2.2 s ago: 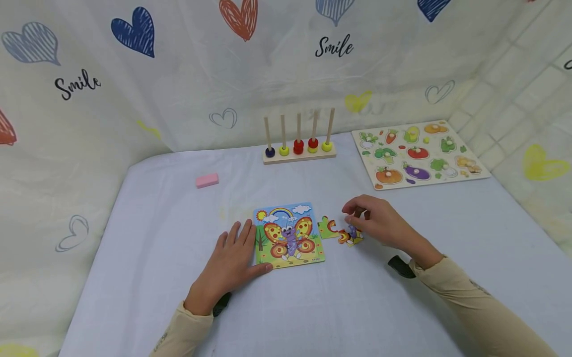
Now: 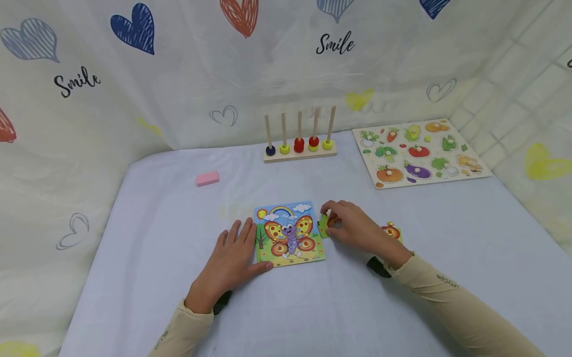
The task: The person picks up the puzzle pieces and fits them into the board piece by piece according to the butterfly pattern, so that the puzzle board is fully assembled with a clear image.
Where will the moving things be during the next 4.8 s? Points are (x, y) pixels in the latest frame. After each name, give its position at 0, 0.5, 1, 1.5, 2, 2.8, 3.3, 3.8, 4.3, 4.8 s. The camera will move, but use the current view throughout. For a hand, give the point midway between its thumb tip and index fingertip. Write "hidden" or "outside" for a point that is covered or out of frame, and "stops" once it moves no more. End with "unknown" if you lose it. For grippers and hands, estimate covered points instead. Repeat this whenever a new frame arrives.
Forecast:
green corner puzzle piece: (325, 226) (323, 226) (301, 234) (276, 246) (268, 251) stops
right hand: (331, 223) (329, 218) (309, 227) (285, 239) (278, 245) (281, 244) (278, 241) (303, 234) (326, 231) (348, 233)

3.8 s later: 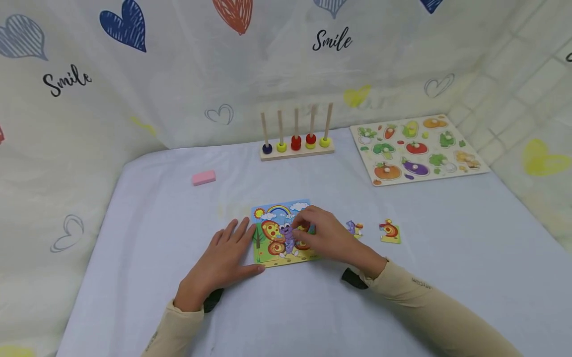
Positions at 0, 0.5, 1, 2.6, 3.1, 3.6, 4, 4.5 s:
purple butterfly body puzzle piece: (354, 230) (351, 230) (349, 231) (349, 232) (349, 235) (344, 241) (327, 238) (295, 243)
right hand: (301, 233) (324, 230) (347, 232) (349, 239) (355, 235) (351, 237) (338, 235) (308, 238)

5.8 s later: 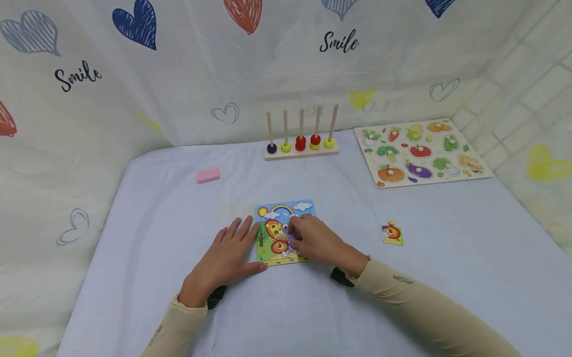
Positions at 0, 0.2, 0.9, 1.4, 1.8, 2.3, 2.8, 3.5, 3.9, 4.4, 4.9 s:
orange wing puzzle piece: (393, 234) (393, 234) (393, 234) (395, 233) (397, 232) (396, 234) (396, 234) (390, 234) (370, 232) (338, 235) (312, 241)
right hand: (297, 241) (298, 239) (340, 229) (376, 228) (393, 239) (395, 243) (394, 238) (392, 231) (376, 226) (342, 228) (317, 234)

